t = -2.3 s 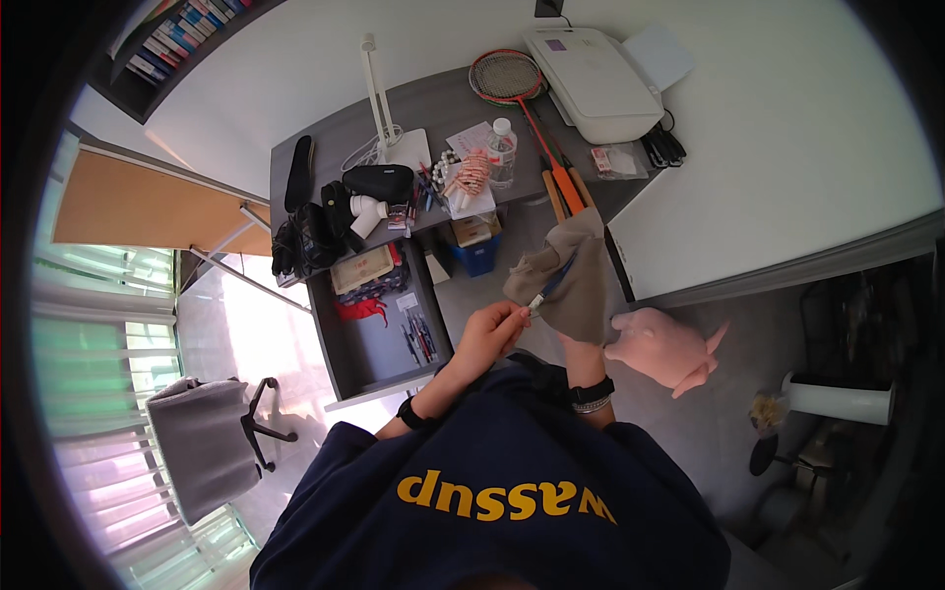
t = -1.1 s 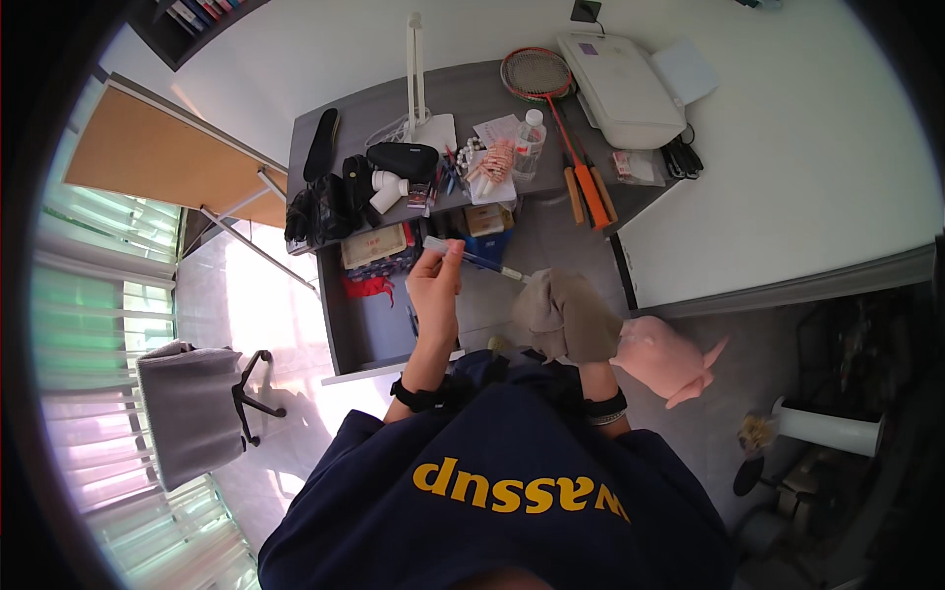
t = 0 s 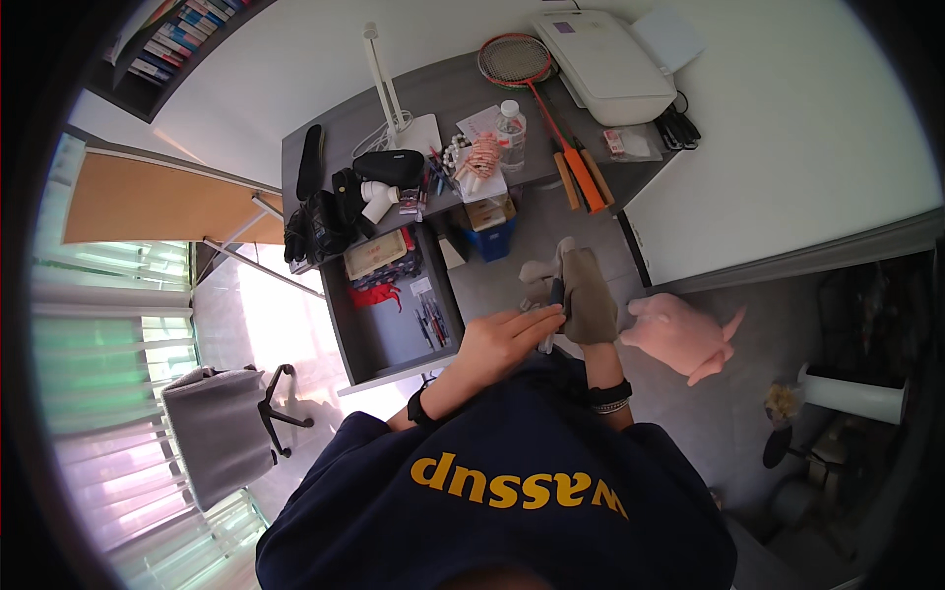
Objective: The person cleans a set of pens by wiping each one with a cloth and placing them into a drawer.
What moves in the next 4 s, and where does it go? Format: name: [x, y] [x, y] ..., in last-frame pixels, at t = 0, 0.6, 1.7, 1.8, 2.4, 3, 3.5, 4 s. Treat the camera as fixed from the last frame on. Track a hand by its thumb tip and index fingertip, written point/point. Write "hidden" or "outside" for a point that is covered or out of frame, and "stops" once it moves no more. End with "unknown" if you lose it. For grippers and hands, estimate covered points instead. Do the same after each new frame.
grey-brown cloth: [582, 295] [561, 292] [572, 320] [571, 320] [564, 320] [609, 347] stops
blue pen with clear cap: [557, 299] [520, 280] [511, 251] [514, 252] [458, 210] [420, 188] [417, 188] [421, 200]
left hand: [535, 338]/[556, 317] [522, 296]/[526, 279] [492, 217]/[501, 226] [498, 220]/[507, 228] [466, 219]/[476, 224] [418, 201]/[420, 207] [415, 198]/[415, 206] [409, 199]/[408, 201]
right hand: [557, 263]/[551, 272] [543, 272]/[544, 258] [551, 309]/[555, 301] [551, 310]/[555, 301] [540, 315]/[545, 302] [603, 346]/[612, 334] [602, 345]/[610, 332] [594, 345]/[601, 329]

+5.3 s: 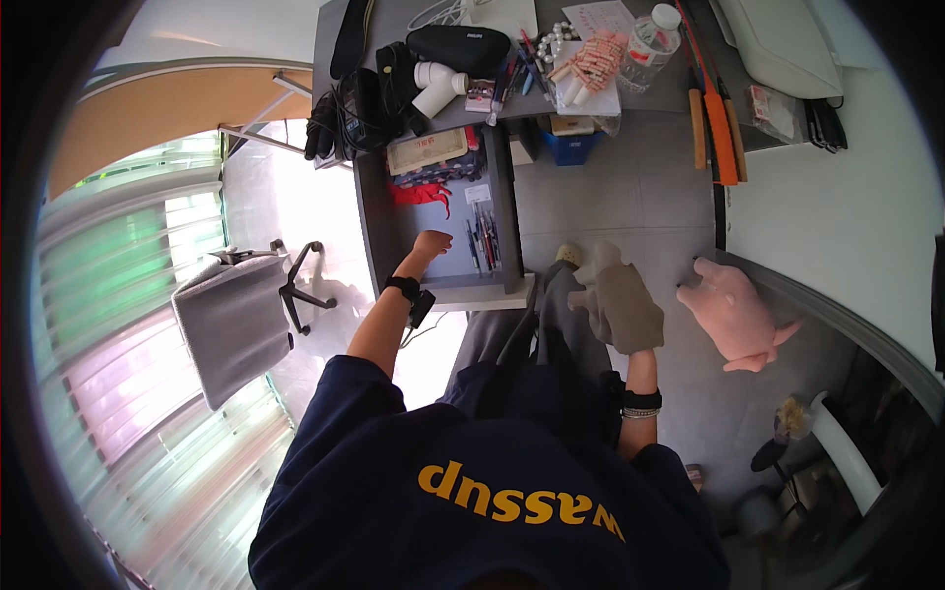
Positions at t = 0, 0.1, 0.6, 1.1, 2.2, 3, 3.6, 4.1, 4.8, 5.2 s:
grey-brown cloth: [622, 302] [612, 313] [593, 323] [594, 326] [607, 328] [588, 335] [573, 316] [596, 338] [519, 327] [556, 360]
blue pen with clear cap: hidden hidden [481, 251] [480, 243] [441, 226] [527, 250] [528, 291] [515, 345] [505, 363] [500, 374]
left hand: [450, 236]/[454, 237] [459, 252]/[461, 255] [477, 248]/[468, 249] [482, 249]/[468, 247] [444, 232]/[440, 232] [512, 262]/[510, 261] [493, 305]/[495, 299] [491, 353]/[478, 370] [489, 371]/[486, 371] [493, 386]/[479, 400]
right hand: [602, 306]/[602, 271] [594, 311]/[597, 280] [580, 320]/[588, 296] [584, 322]/[592, 296] [600, 311]/[602, 286] [577, 298]/[593, 272] [559, 313]/[577, 291] [571, 308]/[593, 282] [536, 309]/[533, 263] [557, 324]/[569, 284]

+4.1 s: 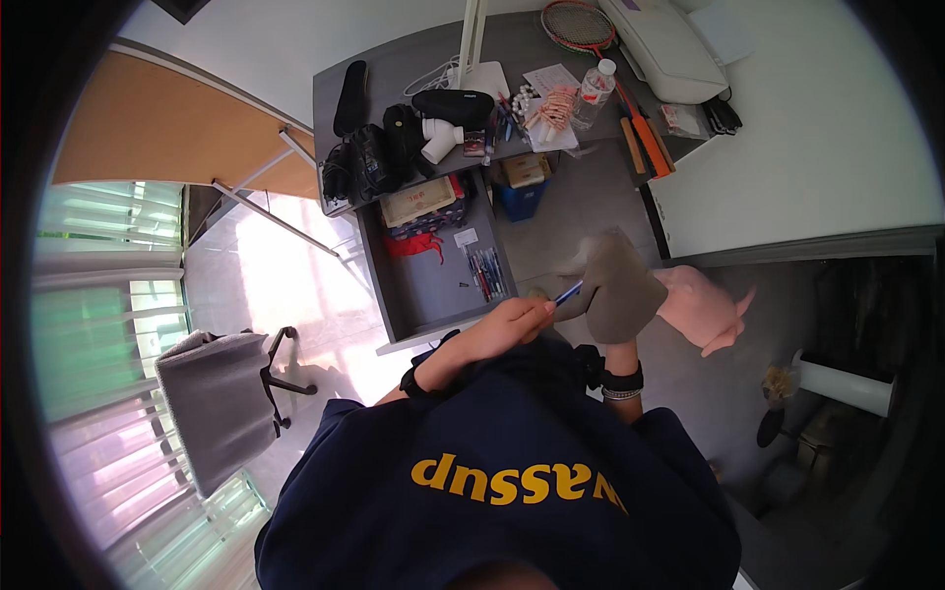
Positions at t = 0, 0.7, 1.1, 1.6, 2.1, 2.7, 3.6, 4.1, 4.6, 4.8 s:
grey-brown cloth: [614, 288] [569, 273] [602, 291] [610, 281] [566, 301] [561, 315] [539, 297] [539, 329] [538, 322] [547, 322]
blue pen with clear cap: [565, 295] [563, 310] [562, 319] [561, 303] [551, 290] [503, 329] [530, 277] [498, 283] [487, 285] [453, 256]
left hand: [550, 304]/[539, 330] [553, 320]/[544, 331] [563, 325]/[549, 353] [539, 339]/[524, 348] [536, 322]/[524, 329] [504, 344]/[484, 346] [523, 333]/[513, 332] [503, 291]/[505, 276] [467, 259]/[480, 245] [408, 223]/[422, 206]
right hand: [590, 271]/[599, 247] [582, 248]/[567, 224] [598, 256]/[594, 233] [607, 244]/[607, 223] [543, 291]/[555, 263] [523, 318]/[542, 272] [524, 297]/[530, 269] [509, 322]/[510, 283] [512, 311]/[511, 285] [519, 311]/[519, 294]

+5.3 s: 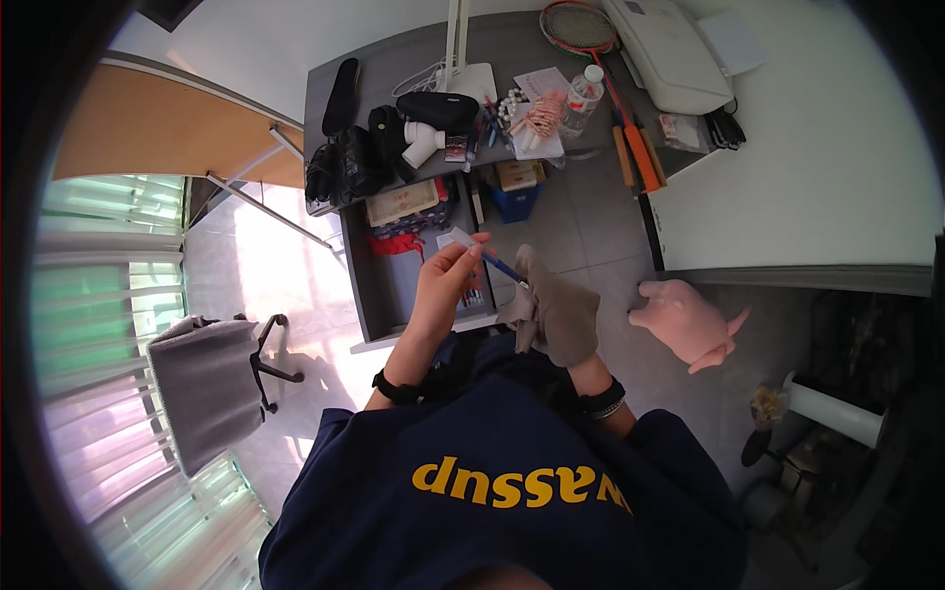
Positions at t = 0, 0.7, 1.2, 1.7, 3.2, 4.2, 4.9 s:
grey-brown cloth: [555, 310] [581, 265] [591, 269] [583, 275] [631, 296] [650, 347] [635, 318]
blue pen with clear cap: [495, 263] [521, 229] [529, 236] [501, 231] [468, 181] [476, 141] [466, 143]
left hand: [476, 249]/[488, 244] [518, 230]/[528, 227] [529, 235]/[537, 240] [513, 245]/[521, 248] [477, 191]/[470, 196] [480, 141]/[466, 146] [454, 177]/[454, 173]
right hand: [528, 287]/[523, 276] [544, 283]/[546, 243] [566, 271]/[560, 246] [556, 283]/[549, 250] [627, 298]/[632, 281] [645, 366]/[653, 358] [631, 319]/[641, 306]

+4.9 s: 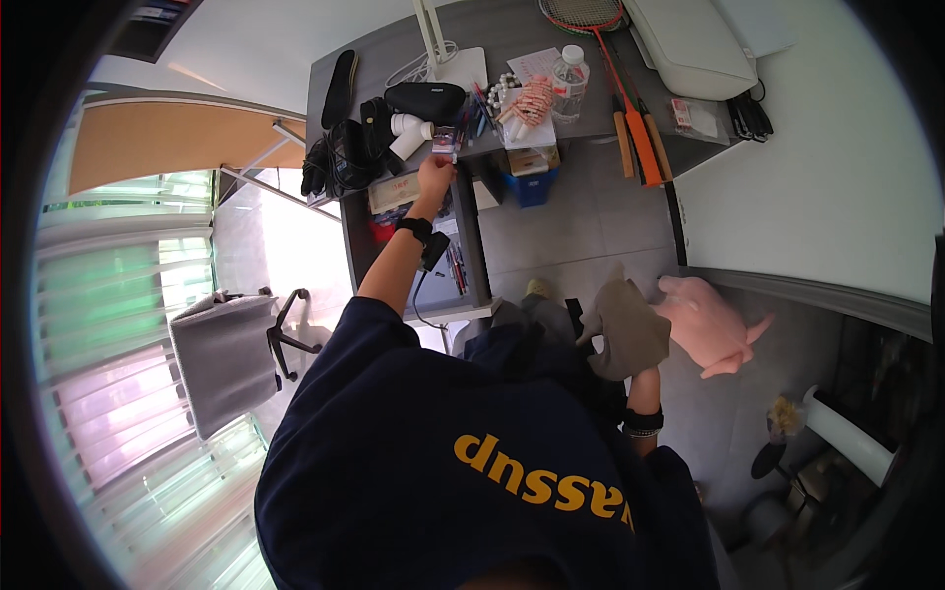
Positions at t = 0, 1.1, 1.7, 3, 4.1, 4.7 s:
grey-brown cloth: [626, 324] [557, 302] [549, 297] [558, 272] [584, 265] [543, 272]
blue pen with clear cap: hidden [455, 270] [453, 267] [523, 277] [520, 279] [535, 267]
left hand: [450, 165]/[450, 161] [464, 271]/[455, 281] [460, 267]/[460, 273] [506, 280]/[500, 296] [504, 292]/[502, 314] [517, 291]/[516, 296]
right hand: [620, 326]/[634, 311] [549, 327]/[565, 312] [533, 300]/[551, 281] [538, 264]/[558, 251] [592, 249]/[602, 236] [533, 264]/[537, 254]

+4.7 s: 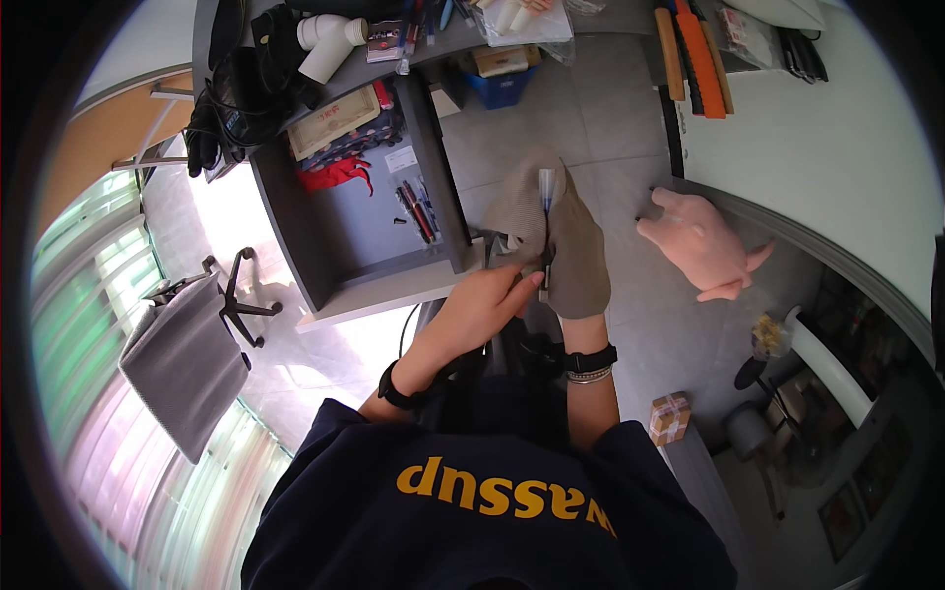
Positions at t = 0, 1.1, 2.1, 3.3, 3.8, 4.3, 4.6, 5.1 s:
grey-brown cloth: [558, 236] [577, 300] [634, 298] [587, 255] [589, 237] [609, 248] [636, 246] [637, 244]
blue pen with clear cap: [546, 229] [545, 257] [579, 294] [519, 211] [532, 161] [443, 38] [470, 3] [472, 0]
left hand: [524, 270]/[519, 272] [535, 211]/[543, 209] [531, 247]/[550, 257] [459, 169]/[480, 178] [552, 199]/[550, 184] [454, 57]/[451, 59] [486, 19]/[465, 12] [477, 21]/[458, 8]
right hand: [544, 226]/[547, 207] [561, 292]/[555, 284] [597, 276]/[626, 253] [551, 258]/[568, 201] [554, 223]/[551, 196] [594, 231]/[581, 211] [609, 238]/[612, 218] [628, 206]/[616, 210]

